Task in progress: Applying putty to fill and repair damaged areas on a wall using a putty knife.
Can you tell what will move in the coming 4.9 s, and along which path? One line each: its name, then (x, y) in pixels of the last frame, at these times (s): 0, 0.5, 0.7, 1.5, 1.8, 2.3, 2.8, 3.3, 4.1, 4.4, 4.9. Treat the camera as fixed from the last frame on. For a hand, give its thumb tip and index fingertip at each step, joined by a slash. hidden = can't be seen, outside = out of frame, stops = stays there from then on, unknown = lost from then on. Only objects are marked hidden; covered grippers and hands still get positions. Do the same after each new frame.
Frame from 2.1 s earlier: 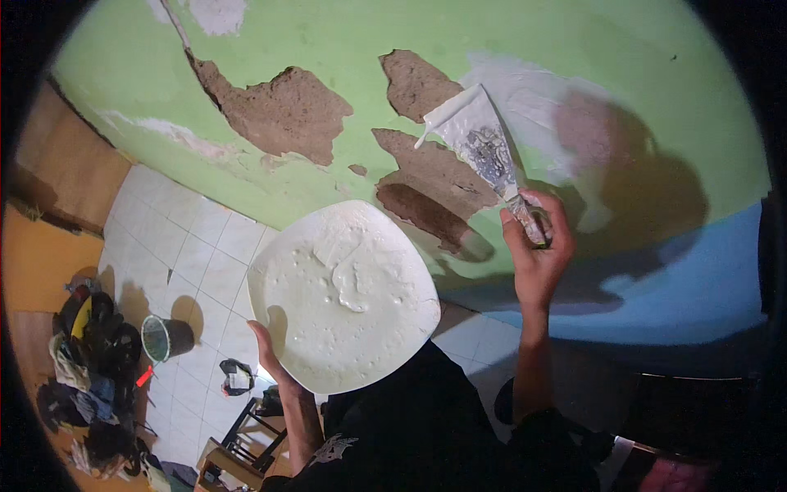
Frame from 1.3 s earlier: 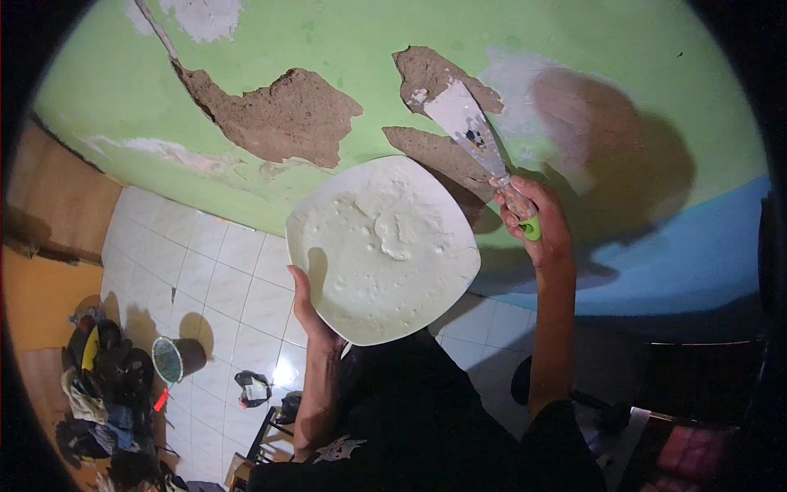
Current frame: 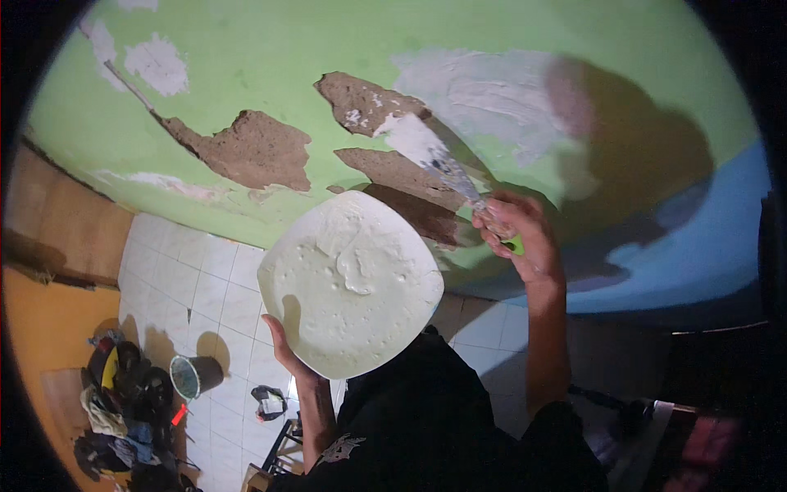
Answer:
white square plate of putty: (350, 284) (346, 288) (350, 286) (351, 288) (349, 289) (351, 287) (348, 289) (359, 295) (311, 334) (320, 321) (319, 276)
putty knife with green handle: (449, 172) (519, 183) (517, 146) (504, 132) (544, 138) (502, 138) (584, 170) (457, 252) (358, 301) (368, 301) (385, 244)
left hand: (264, 316)/(291, 288) (261, 317)/(288, 288) (265, 311)/(292, 284) (268, 319)/(296, 288) (267, 320)/(294, 291) (268, 317)/(294, 287) (266, 322)/(290, 293) (260, 334)/(293, 306) (227, 355)/(270, 327) (228, 352)/(263, 327) (220, 324)/(252, 298)
right hand: (498, 203)/(483, 211) (543, 237)/(564, 221) (543, 194)/(560, 176) (543, 173)/(549, 155) (578, 182)/(586, 164) (546, 175)/(553, 156) (607, 216)/(620, 198) (509, 257)/(497, 234) (397, 297)/(378, 278) (410, 307)/(399, 286) (429, 260)/(425, 233)

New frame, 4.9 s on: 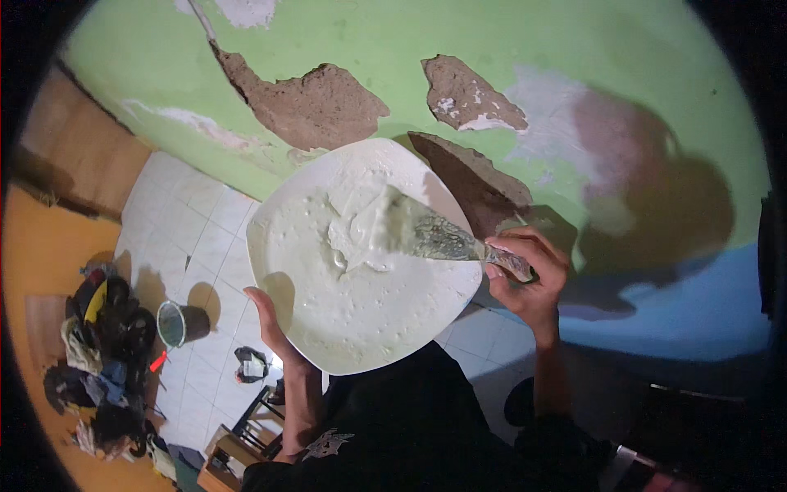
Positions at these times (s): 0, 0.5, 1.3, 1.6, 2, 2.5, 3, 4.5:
white square plate of putty: (364, 256) (358, 252) (331, 265) (327, 264) (331, 262) (336, 257) (335, 258) (345, 254)
putty knife with green handle: (453, 241) (451, 227) (385, 268) (384, 261) (395, 254) (409, 246) (406, 246) (525, 174)
left hand: (245, 289)/(283, 265) (240, 307)/(269, 272) (238, 290)/(279, 261) (229, 294)/(271, 265) (226, 293)/(269, 264) (230, 286)/(266, 259) (229, 287)/(264, 260) (230, 277)/(271, 247)
right hand: (491, 267)/(497, 241) (494, 251)/(498, 223) (423, 270)/(409, 248) (428, 268)/(414, 241) (449, 266)/(437, 237) (462, 263)/(458, 235) (452, 262)/(448, 237) (565, 227)/(558, 224)

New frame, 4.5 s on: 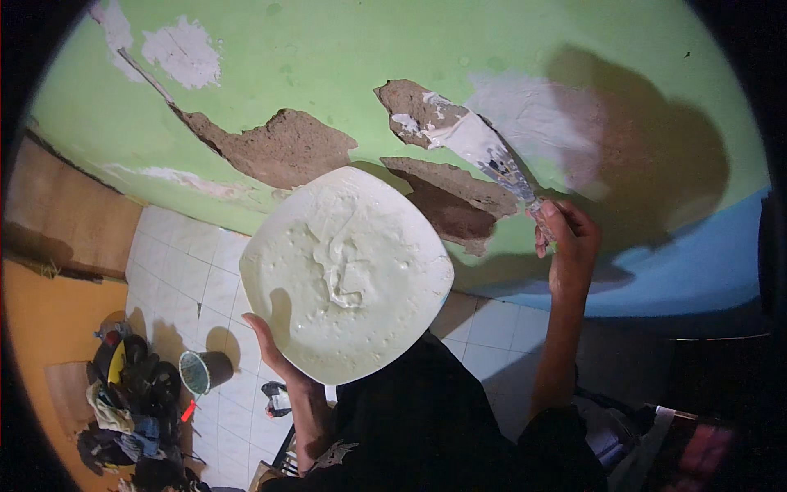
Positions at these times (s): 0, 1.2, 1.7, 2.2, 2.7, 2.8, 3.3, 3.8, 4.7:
white square plate of putty: (347, 276) (356, 275) (362, 274) (390, 269) (383, 271) (376, 275) (341, 287) (328, 286) (352, 276)
putty knife with green handle: (499, 165) (451, 155) (495, 156) (473, 204) (438, 203) (408, 193) (366, 131) (417, 127) (446, 84)
left hand: (244, 317)/(276, 282) (255, 308)/(293, 275) (263, 302)/(302, 272) (292, 296)/(330, 264) (289, 296)/(327, 262) (283, 297)/(323, 266) (255, 299)/(295, 274) (246, 301)/(283, 273) (262, 300)/(297, 271)
right hand: (547, 207)/(541, 206) (504, 190)/(500, 185) (542, 196)/(538, 195) (524, 240)/(532, 222) (451, 236)/(461, 234) (430, 227)/(443, 225) (400, 110)/(422, 89) (448, 91)/(478, 76) (495, 51)/(531, 60)

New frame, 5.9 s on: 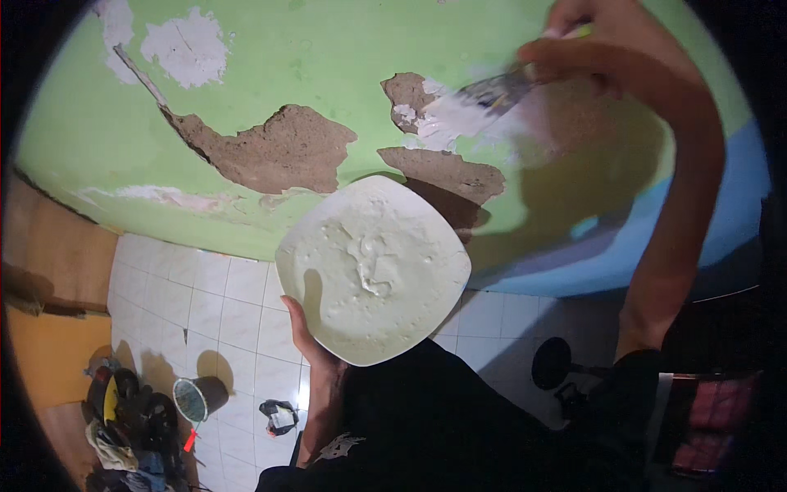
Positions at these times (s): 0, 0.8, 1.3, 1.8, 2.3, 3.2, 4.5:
white square plate of putty: (373, 269) (364, 275) (370, 275) (381, 278) (398, 268) (374, 243) (389, 241)
putty knife with green handle: (502, 92) (458, 191) (433, 237) (435, 242) (415, 250) (454, 208) (483, 134)
left hand: (281, 296)/(315, 266) (276, 311)/(307, 279) (270, 302)/(310, 272) (278, 303)/(312, 277) (299, 290)/(341, 264) (262, 274)/(301, 243) (278, 286)/(313, 246)
right hand: (549, 50)/(575, 66) (505, 186)/(495, 162) (471, 233)/(459, 213) (470, 238)/(465, 219) (457, 251)/(448, 231) (490, 224)/(492, 200) (518, 162)/(512, 161)

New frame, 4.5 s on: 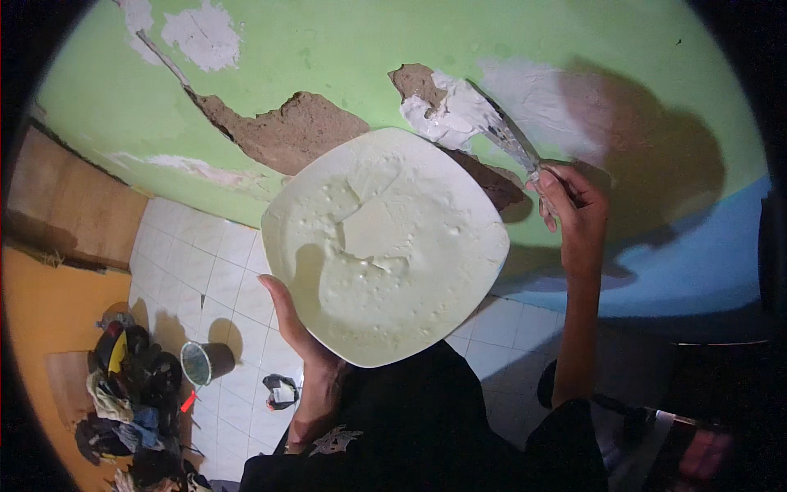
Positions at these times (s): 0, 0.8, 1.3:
putty knife with green handle: (507, 140) (508, 108) (524, 108)
right hand: (543, 178)/(537, 175) (564, 133)/(562, 128) (582, 116)/(585, 105)

